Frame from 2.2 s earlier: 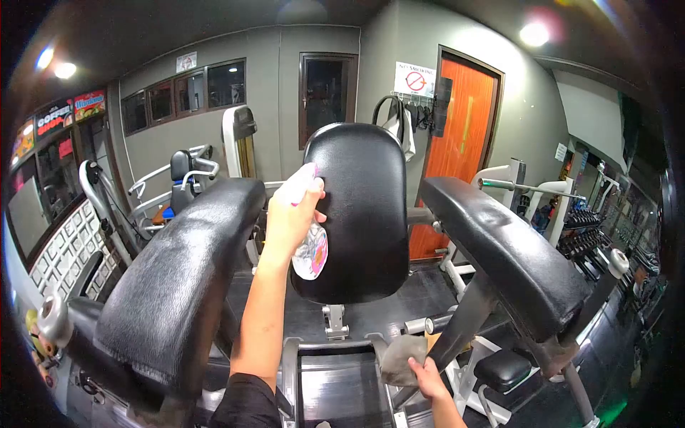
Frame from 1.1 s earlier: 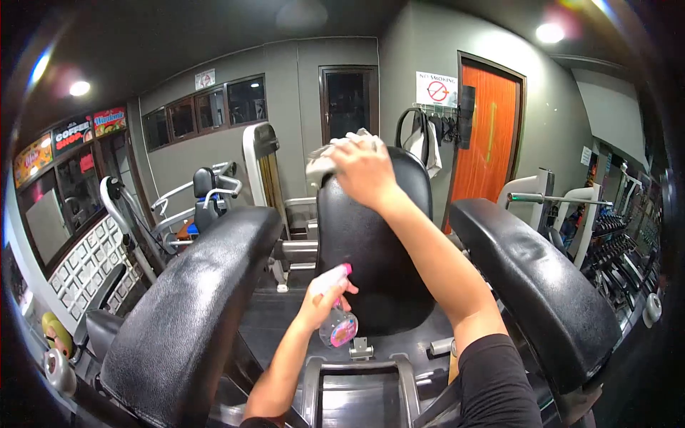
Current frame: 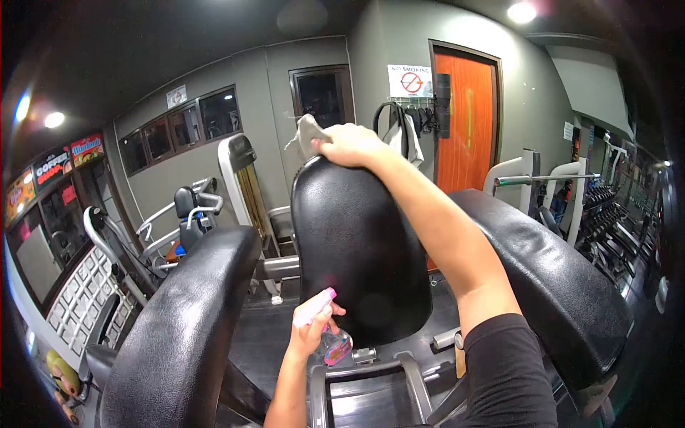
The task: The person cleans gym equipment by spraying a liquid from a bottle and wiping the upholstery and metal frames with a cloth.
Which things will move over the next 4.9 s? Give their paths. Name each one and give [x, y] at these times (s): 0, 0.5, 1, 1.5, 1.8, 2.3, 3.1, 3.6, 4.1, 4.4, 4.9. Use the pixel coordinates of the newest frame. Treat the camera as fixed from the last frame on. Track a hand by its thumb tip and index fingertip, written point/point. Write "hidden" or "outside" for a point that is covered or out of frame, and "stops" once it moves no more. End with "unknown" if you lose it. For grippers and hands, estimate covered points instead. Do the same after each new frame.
clear spray bottle with pink nozzle: [331, 332] [329, 332] [331, 333] [343, 337] [339, 335] [339, 336] [337, 342] [319, 353] [309, 296] [323, 341] [329, 341]
grey cleaning cloth: [309, 137] [414, 194] [430, 336] [383, 181] [389, 180] [402, 246] [421, 374] [427, 354] [459, 318] [419, 254] [325, 233]
left hand: [327, 308]/[333, 292] [328, 311]/[334, 294] [327, 308]/[332, 292] [342, 312]/[344, 300] [332, 314]/[337, 299] [328, 316]/[335, 308] [329, 321]/[335, 307] [316, 323]/[320, 304] [309, 262]/[312, 253] [313, 315]/[326, 316] [326, 325]/[334, 328]
right hand: [316, 144]/[323, 143] [423, 215]/[423, 200] [444, 325]/[430, 322] [391, 204]/[377, 181] [397, 202]/[387, 185] [414, 263]/[408, 252] [429, 370]/[427, 363] [446, 344]/[429, 342] [477, 319]/[467, 317] [412, 275]/[417, 250] [331, 258]/[313, 247]

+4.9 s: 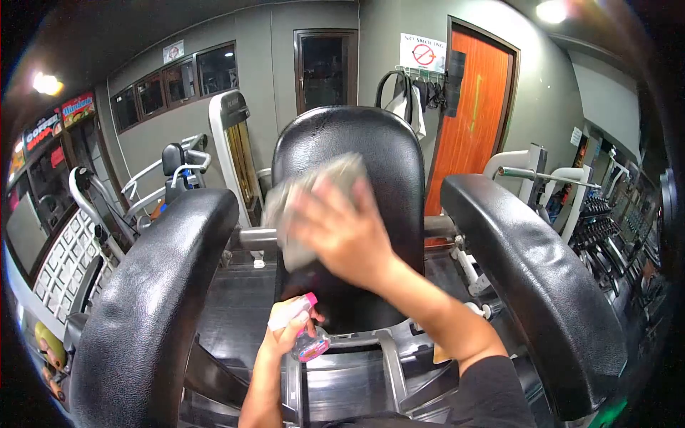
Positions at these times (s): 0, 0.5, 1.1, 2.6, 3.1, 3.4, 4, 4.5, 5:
clear spray bottle with pink nozzle: [306, 330] [303, 333] [300, 333] [307, 388] [300, 366] [293, 391] [304, 410] [364, 410] [357, 399]
grey cleaning cloth: [310, 205] [280, 221] [265, 169] [382, 393] [417, 331] [388, 176] [372, 375] [402, 390] [365, 374]
left hand: [304, 312]/[312, 314] [310, 319]/[319, 310] [310, 323]/[317, 319] [311, 369]/[315, 363] [290, 342]/[296, 327] [286, 373]/[292, 363] [294, 392]/[302, 383] [371, 390]/[379, 385] [358, 389]/[360, 384]
right hand: [315, 237]/[295, 222] [294, 233]/[279, 229] [273, 200]/[276, 188] [383, 396]/[386, 395] [433, 330]/[423, 327] [382, 205]/[389, 168] [378, 365]/[371, 362] [401, 386]/[406, 382] [375, 378]/[370, 365]

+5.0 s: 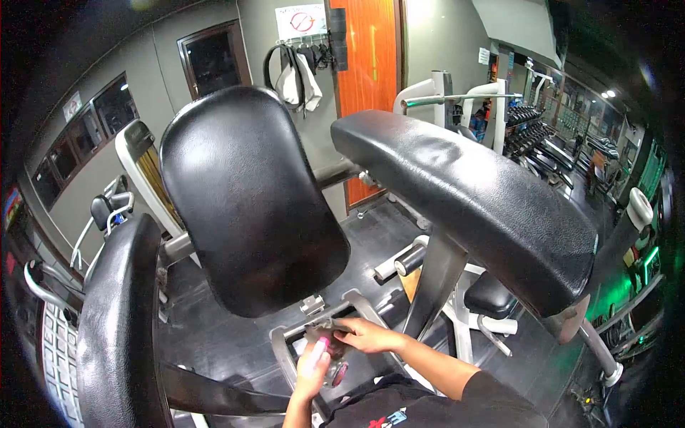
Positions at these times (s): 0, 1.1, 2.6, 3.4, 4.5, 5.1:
clear spray bottle with pink nozzle: [331, 363] [323, 351] [360, 297] [326, 291] [360, 303] [350, 319]
grey cleaning cloth: [326, 335] [302, 327] [212, 98] [207, 100] [237, 219] [322, 350]
left hand: [326, 352]/[328, 347] [337, 355]/[316, 334] [208, 122]/[210, 83] [202, 114]/[206, 87] [239, 246]/[234, 206] [312, 349]/[317, 344]
right hand: [337, 336]/[327, 326] [324, 373]/[319, 353] [351, 305]/[355, 286] [323, 294]/[325, 275] [354, 283]/[344, 275] [341, 299]/[327, 293]

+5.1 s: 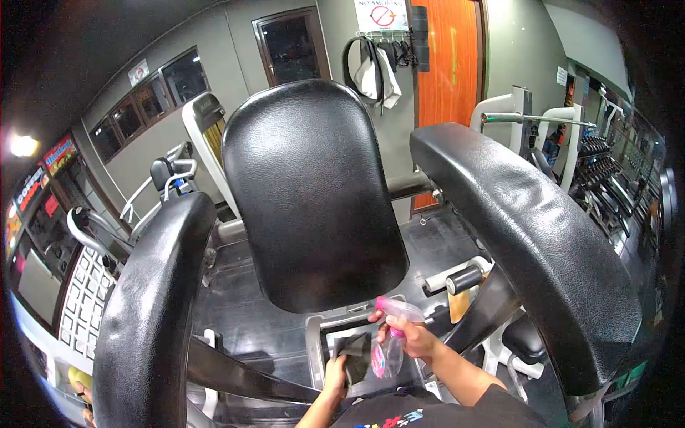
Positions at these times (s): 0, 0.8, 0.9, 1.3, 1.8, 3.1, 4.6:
clear spray bottle with pink nozzle: [391, 339] [386, 334] [383, 335] [386, 341] [390, 348] [410, 322] [418, 334]
grey cleaning cloth: [354, 356] [347, 341] [353, 346] [352, 354] [373, 380] [322, 357] [300, 212]
left hand: [344, 354]/[351, 349] [334, 354]/[346, 335] [343, 347]/[361, 335] [373, 367]/[360, 333] [353, 349]/[373, 357] [306, 354]/[316, 345] [301, 236]/[304, 209]
right hand: [388, 318]/[375, 308] [404, 296]/[386, 289] [403, 299]/[380, 293] [402, 303]/[380, 298] [395, 328]/[377, 322] [411, 299]/[402, 297] [405, 328]/[405, 323]

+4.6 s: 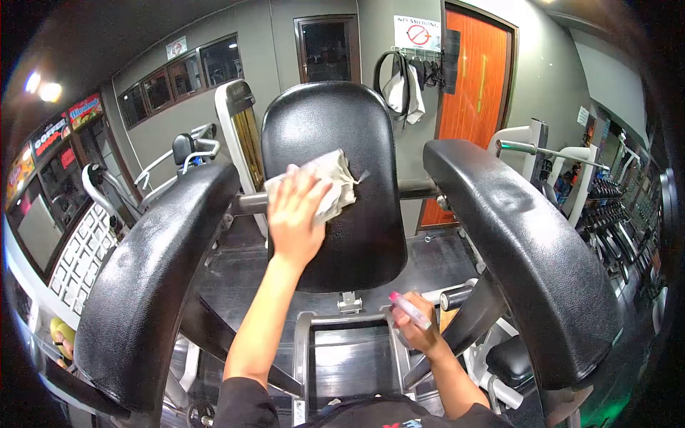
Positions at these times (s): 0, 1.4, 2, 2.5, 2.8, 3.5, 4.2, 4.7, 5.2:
clear spray bottle with pink nozzle: [407, 319] [409, 332] [413, 339] [397, 345] [370, 352] [392, 347] [419, 338] [411, 351] [402, 354]
grey cleaning cloth: [321, 187] [280, 298] [375, 292] [344, 327] [346, 303] [335, 100] [323, 122] [344, 320] [348, 368]
left hand: [318, 209]/[325, 185] [267, 299]/[267, 289] [374, 303]/[387, 295] [331, 323]/[341, 318] [327, 297]/[336, 289] [348, 115]/[353, 89] [314, 140]/[333, 117] [340, 315]/[342, 316] [333, 361]/[343, 359]
right hand: [396, 311]/[396, 308] [408, 311]/[401, 316] [415, 319]/[407, 315] [394, 326]/[387, 323] [359, 348]/[353, 347] [377, 339]/[374, 339] [412, 325]/[405, 327] [408, 337]/[399, 335] [396, 338]/[391, 335]

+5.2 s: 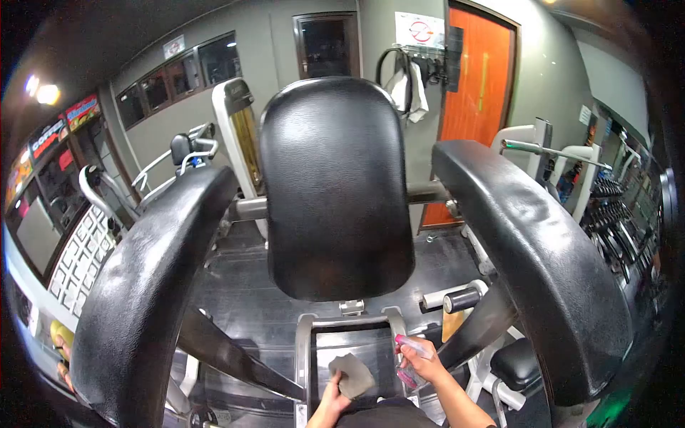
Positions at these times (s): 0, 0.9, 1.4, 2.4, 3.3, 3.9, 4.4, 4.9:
clear spray bottle with pink nozzle: [409, 364] [324, 314] [322, 287] [325, 284] [305, 264] [285, 195] [277, 186] [265, 162]
grey cleaning cloth: [352, 376] [291, 420] outside [255, 318] [158, 122] [178, 143] [163, 141] [146, 110]
left hand: [336, 369]/[347, 367] [273, 421]/[284, 412] outside/[207, 425] [242, 338]/[235, 312] [149, 130]/[145, 121] [162, 160]/[167, 134] [149, 160]/[150, 139] [134, 116]/[137, 110]
right hand: [403, 348]/[397, 345] [323, 304]/[311, 300] [300, 259]/[299, 257] [302, 265]/[299, 262] [270, 238]/[266, 239] [273, 202]/[267, 207] [265, 193]/[260, 199] [235, 137]/[240, 162]

